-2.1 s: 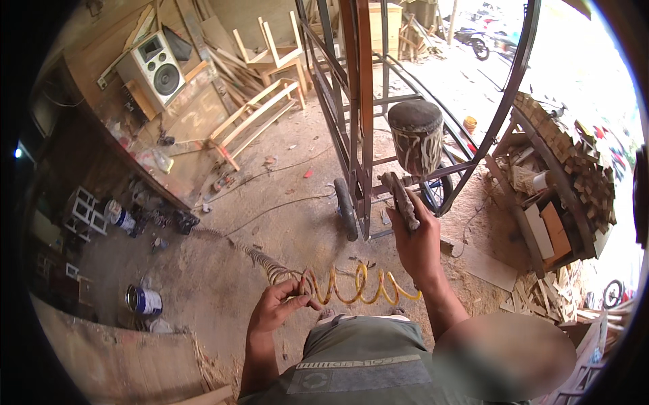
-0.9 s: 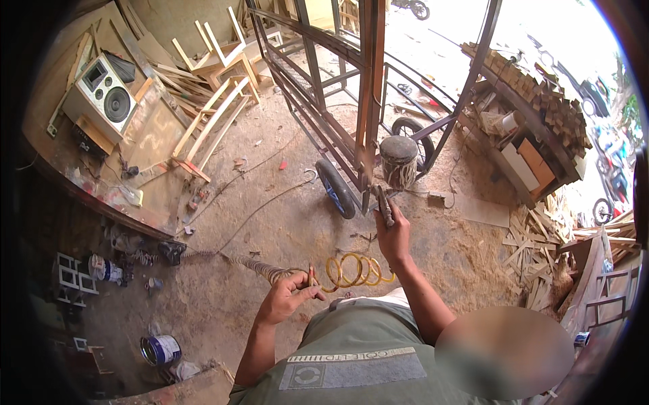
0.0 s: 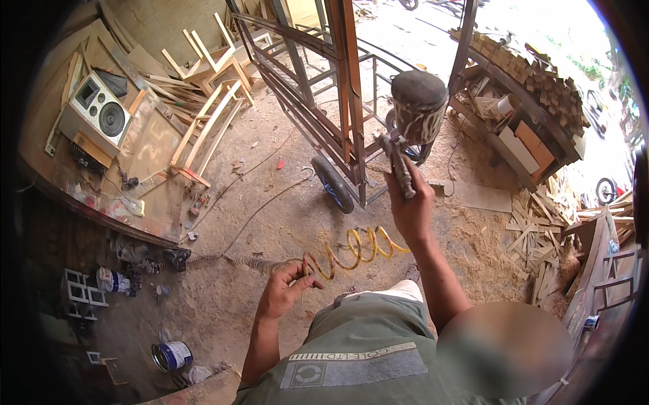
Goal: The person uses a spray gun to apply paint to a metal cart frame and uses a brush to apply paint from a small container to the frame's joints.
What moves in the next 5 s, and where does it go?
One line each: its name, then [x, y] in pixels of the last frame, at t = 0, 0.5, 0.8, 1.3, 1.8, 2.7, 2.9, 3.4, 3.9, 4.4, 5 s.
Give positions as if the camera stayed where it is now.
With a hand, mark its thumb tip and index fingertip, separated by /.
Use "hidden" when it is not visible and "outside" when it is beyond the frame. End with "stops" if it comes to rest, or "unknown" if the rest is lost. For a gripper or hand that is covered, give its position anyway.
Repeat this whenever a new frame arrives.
spray gun with paint cup: [410, 140] [414, 151] [409, 167] [411, 140] [403, 133] [400, 128] [397, 145] [405, 148] [399, 155] [415, 104] [444, 19]
yellow coiled air hose: [327, 261] [348, 261] [385, 257] [417, 247] [431, 242] [429, 234] [428, 235] [428, 236] [432, 235] [429, 228] [436, 216]
left hand: [313, 278]/[315, 279] [335, 275]/[338, 275] [380, 271]/[379, 274] [418, 264]/[419, 267] [437, 257]/[436, 258] [435, 251]/[435, 254] [436, 251]/[435, 254] [437, 250]/[434, 253] [440, 248]/[437, 249] [434, 243]/[432, 246] [443, 236]/[440, 237]
right hand: [389, 175]/[400, 155] [403, 186]/[410, 169] [404, 196]/[407, 182] [418, 169]/[415, 154] [416, 160]/[411, 146] [413, 157]/[408, 140] [411, 170]/[405, 156] [414, 173]/[411, 157] [408, 177]/[404, 166] [428, 134]/[423, 116] [458, 55]/[446, 38]

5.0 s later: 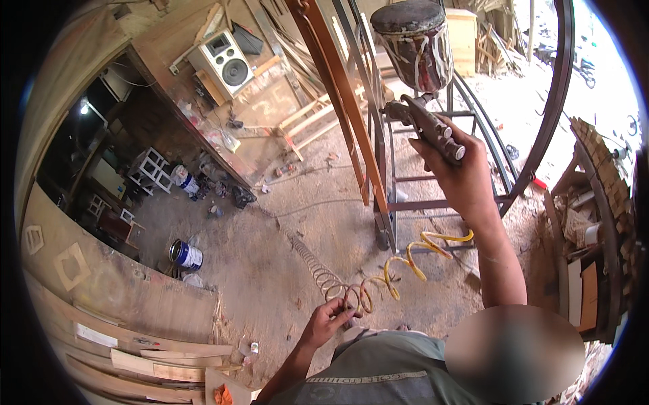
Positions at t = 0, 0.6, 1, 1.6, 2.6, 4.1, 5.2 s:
spray gun with paint cup: [422, 93] outside outside outside [430, 136] [433, 213] [523, 221]
yellow coiled air hose: [365, 294] [370, 270] [373, 241] [405, 245] [416, 298] [389, 299] [404, 279]
left hand: [352, 311]/[354, 312] [347, 299]/[354, 299] [342, 282]/[346, 282] [390, 302]/[393, 305] [405, 326]/[406, 328] [376, 309]/[377, 312] [389, 283]/[388, 287]
right hand: [419, 146]/[424, 120] outside outside outside [437, 170]/[433, 155] [428, 236]/[430, 225] [506, 234]/[512, 229]

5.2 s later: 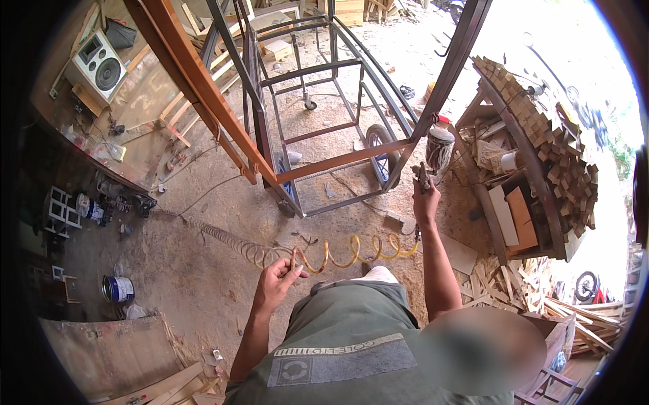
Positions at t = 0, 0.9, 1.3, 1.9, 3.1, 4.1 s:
spray gun with paint cup: [432, 165] [363, 184] [320, 195] [347, 176] [440, 159] [450, 111]
yellow coiled air hose: [314, 259] [286, 274] [264, 289] [272, 276] [330, 243] [288, 219]
left hand: [299, 269]/[300, 272] [272, 283]/[275, 286] [252, 296]/[255, 298] [257, 288]/[261, 289] [317, 255]/[317, 258] [267, 235]/[273, 238]
right hand: [416, 181]/[421, 174] [348, 208]/[353, 197] [312, 222]/[315, 211] [333, 197]/[337, 193] [419, 172]/[423, 168] [422, 124]/[431, 122]

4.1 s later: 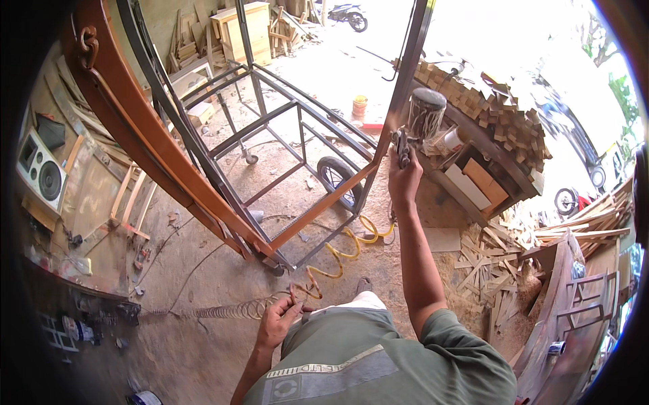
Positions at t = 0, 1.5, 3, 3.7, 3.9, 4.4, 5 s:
spray gun with paint cup: [416, 132] outside [390, 163] [387, 193] [397, 192] [418, 195] [434, 195]
yellow coiled air hose: [312, 283] [320, 267] [303, 285] [313, 286] [318, 289] [326, 293] [332, 296]
left hand: [301, 306]/[306, 306] [304, 312]/[311, 309] [283, 317]/[285, 317] [292, 312]/[297, 315] [300, 309]/[303, 313] [308, 311]/[312, 313] [313, 310]/[317, 313]
right hand: [396, 152]/[402, 146] outside [369, 180]/[380, 173] [364, 215]/[377, 205] [375, 216]/[388, 205] [395, 217]/[407, 205] [409, 221]/[421, 207]

